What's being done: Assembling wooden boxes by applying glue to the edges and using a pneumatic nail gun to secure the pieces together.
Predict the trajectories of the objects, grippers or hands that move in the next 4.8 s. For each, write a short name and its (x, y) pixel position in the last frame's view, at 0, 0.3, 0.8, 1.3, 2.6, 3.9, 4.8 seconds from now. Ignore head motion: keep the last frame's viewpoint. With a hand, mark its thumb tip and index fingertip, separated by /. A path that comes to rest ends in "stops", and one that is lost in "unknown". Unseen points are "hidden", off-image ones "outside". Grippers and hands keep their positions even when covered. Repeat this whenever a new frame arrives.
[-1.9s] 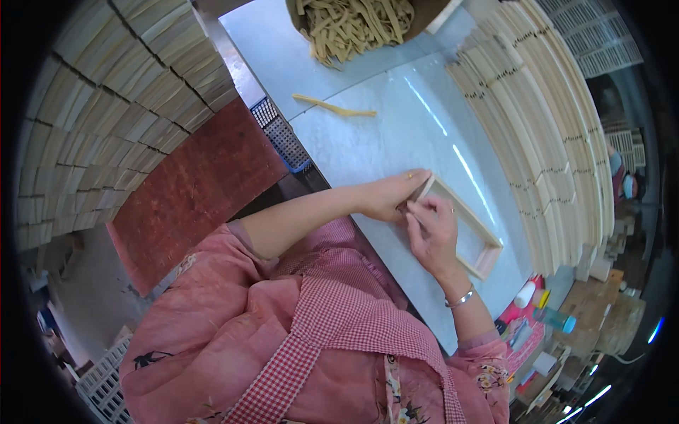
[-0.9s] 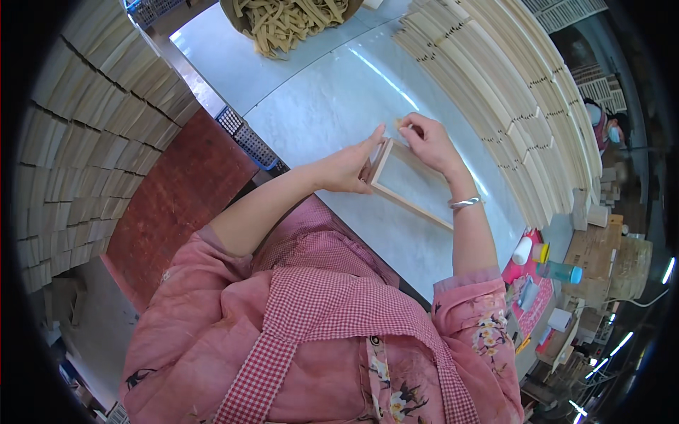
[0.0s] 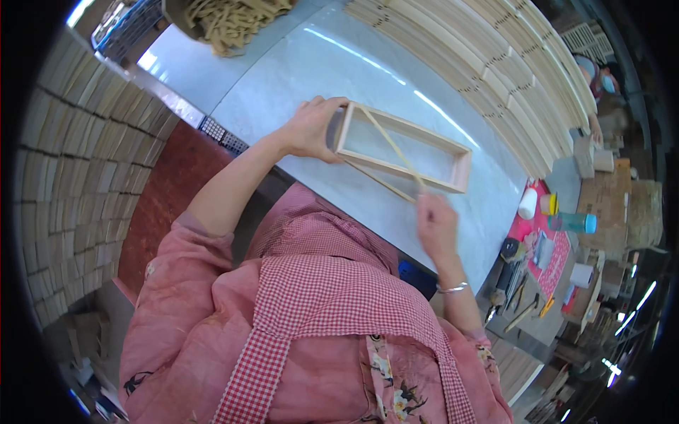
yellow rubber band: (390, 146) (406, 175) (389, 177) (394, 185) (427, 134) hidden hidden
white glue bottle with red nozzle: (528, 202) (528, 202) (528, 202) (528, 202) (528, 202) (473, 187) (408, 148)
left hand: (337, 157)/(346, 104) (326, 154)/(338, 100) (314, 151)/(336, 106) (328, 134)/(336, 120) (342, 99)/(336, 114) (390, 198)/(405, 176) (392, 202)/(398, 182)
right hand: (422, 203)/(418, 197) (467, 193)/(478, 163) (452, 189)/(455, 180) (462, 196)/(456, 193) (478, 186)/(470, 181) (479, 199)/(491, 193) (406, 158)/(430, 136)

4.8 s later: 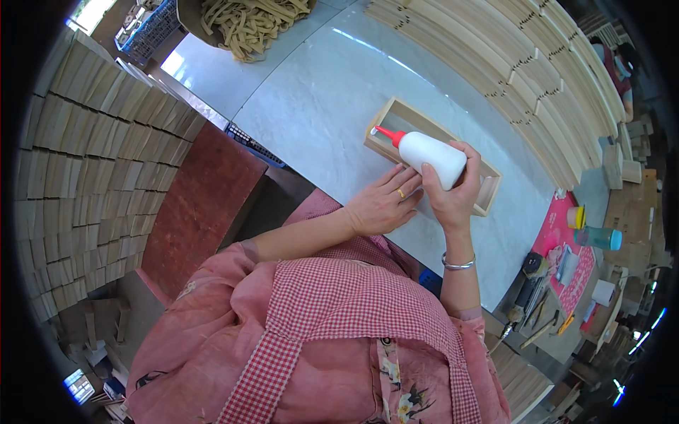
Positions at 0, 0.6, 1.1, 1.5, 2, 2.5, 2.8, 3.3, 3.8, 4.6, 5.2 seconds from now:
white glue bottle with red nozzle: (429, 157) hidden hidden hidden (523, 218) (513, 245) (499, 243) (421, 172) (458, 205) (503, 256) (540, 257)

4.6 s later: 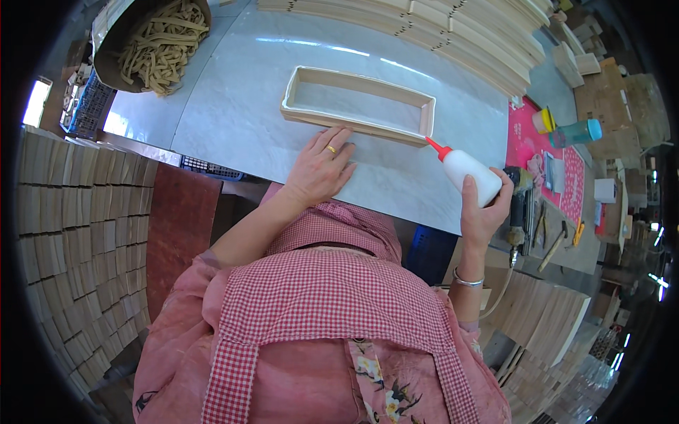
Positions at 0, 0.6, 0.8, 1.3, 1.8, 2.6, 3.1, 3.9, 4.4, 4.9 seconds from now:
rectangular wooden box frame: (359, 106) (359, 106) (359, 106) (359, 106) (359, 106) (365, 128) (346, 142) (344, 145) (339, 145) (359, 150)
white glue bottle with red nozzle: (469, 175) (515, 166) (533, 142) (522, 130) stops
flat wooden panel: hidden hidden hidden hidden (461, 298) (560, 223) (354, 114) (352, 118) (351, 119) (371, 123)
left hand: (353, 164)/(351, 148) (346, 166)/(347, 143) (345, 170)/(347, 147) (330, 161)/(333, 143) (328, 152)/(332, 133) (353, 186)/(359, 164) (287, 132)/(283, 117) (290, 127)/(287, 117) stops
right hand: (467, 179)/(491, 170) (512, 173)/(522, 180) (526, 146)/(537, 156) (545, 224)/(539, 228) (452, 286)/(447, 307) (525, 243)/(552, 239) (406, 159)/(400, 107) (401, 158)/(394, 108) (406, 150)/(408, 113) (436, 183)/(436, 179)

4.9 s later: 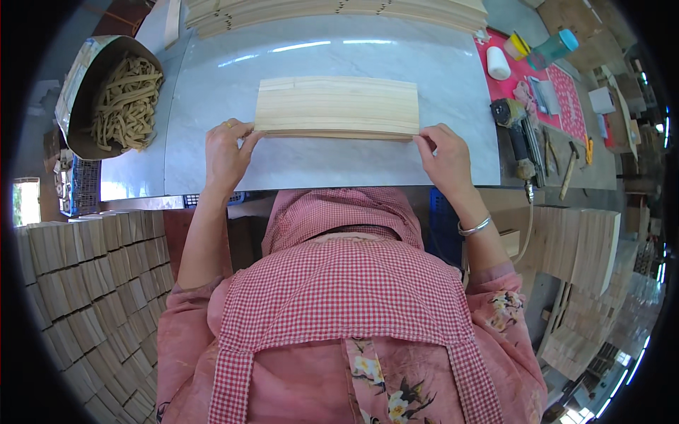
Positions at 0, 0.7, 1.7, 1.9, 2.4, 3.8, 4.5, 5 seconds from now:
yellow and black pneumatic nail gun: (517, 131) (517, 131) (517, 131) (517, 131) (517, 131) (517, 131) (513, 126) (510, 113)
left hand: (259, 134)/(254, 129) (257, 154)/(255, 148) (250, 115)/(253, 107) (248, 110)/(253, 100) (252, 102)/(247, 85) (383, 116)/(373, 91) (391, 110)/(379, 84) (402, 104)/(391, 81)
right hand: (424, 142)/(423, 138) (419, 109)/(416, 112) (402, 89)/(400, 93) (400, 91)/(402, 96) (420, 104)/(421, 105) (400, 71)/(402, 72) (512, 153)/(523, 141) (511, 138)/(512, 133)

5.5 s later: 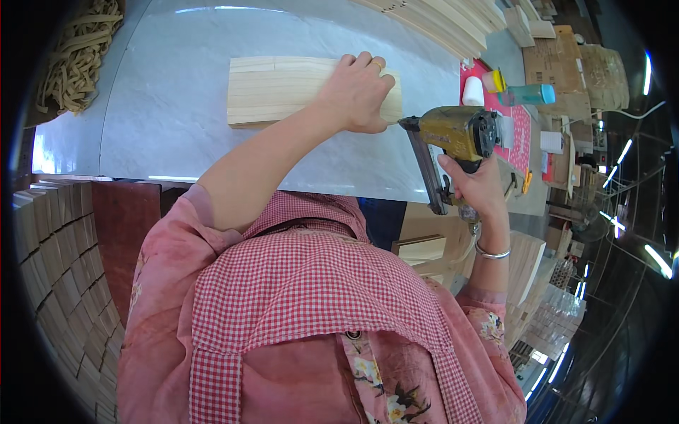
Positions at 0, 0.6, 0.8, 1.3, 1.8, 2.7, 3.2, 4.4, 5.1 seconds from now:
rectangular wooden box frame: (286, 122) hidden hidden hidden hidden (327, 126) (350, 117) (305, 117) (294, 108)
flat wooden panel: (310, 90) (311, 94) (310, 95) (311, 96) (311, 98) (320, 94) (350, 85) stops
yellow and black pneumatic nail gun: (454, 143) (456, 126) (454, 120) (453, 114) (454, 87) (467, 111) (446, 134) (391, 138) (362, 131)
left hand: (380, 116)/(376, 89) (380, 116)/(377, 89) (379, 117)/(376, 90) (378, 112)/(379, 90) (377, 113)/(379, 87) (272, 116)/(283, 71) (294, 112)/(297, 80) (289, 127)/(282, 90) (295, 125)/(288, 84)
right hand: (445, 159)/(450, 155) (443, 142)/(447, 143) (442, 139)/(447, 141) (441, 134)/(446, 138) (444, 105)/(451, 118) (454, 124)/(459, 127) (436, 153)/(441, 155) (386, 162)/(396, 152) (360, 163)/(372, 149)

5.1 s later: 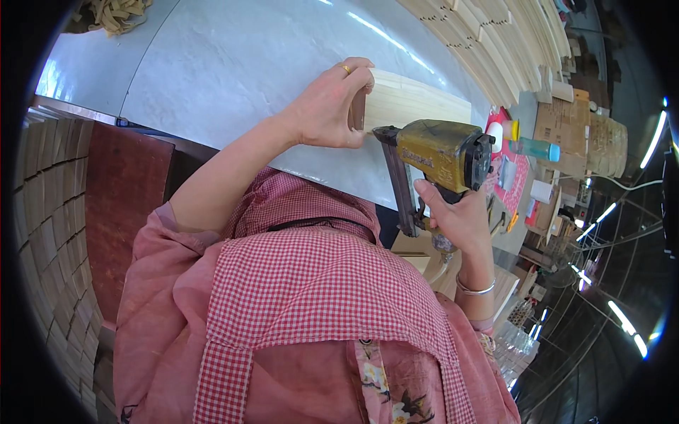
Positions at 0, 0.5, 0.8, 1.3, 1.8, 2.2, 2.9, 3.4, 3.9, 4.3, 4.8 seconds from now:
rectangular wooden box frame: (359, 112) (360, 109) (358, 108) (359, 100) (359, 99) (355, 97) (349, 94) (349, 91) (336, 41) (217, 50) hidden
flat wooden panel: (414, 107) (401, 89) (399, 86) (391, 108) (396, 108) (409, 107) (421, 120) (423, 119) (330, 45) (216, 47) hidden
yellow and black pneumatic nail gun: (437, 161) (441, 131) (441, 127) (453, 96) (449, 82) (480, 88) (483, 106) (484, 103) (497, 182) (476, 183) hidden
left hand: (356, 129)/(366, 89) (359, 131)/(371, 55) (358, 130)/(370, 55) (366, 112)/(341, 50) (364, 114)/(345, 59) (374, 114)/(367, 80) (400, 134)/(406, 106) (399, 131)/(410, 102) (297, 54)/(307, 55) (236, 129)/(226, 104) unknown
right hand: (420, 185)/(428, 174) (423, 157)/(431, 149) (422, 156)/(432, 149) (436, 123)/(447, 116) (438, 105)/(448, 101) (470, 106)/(476, 104) (474, 123)/(478, 123) (476, 123)/(480, 122) (484, 198)/(497, 188) (474, 192)/(488, 189) (450, 107)/(463, 97)

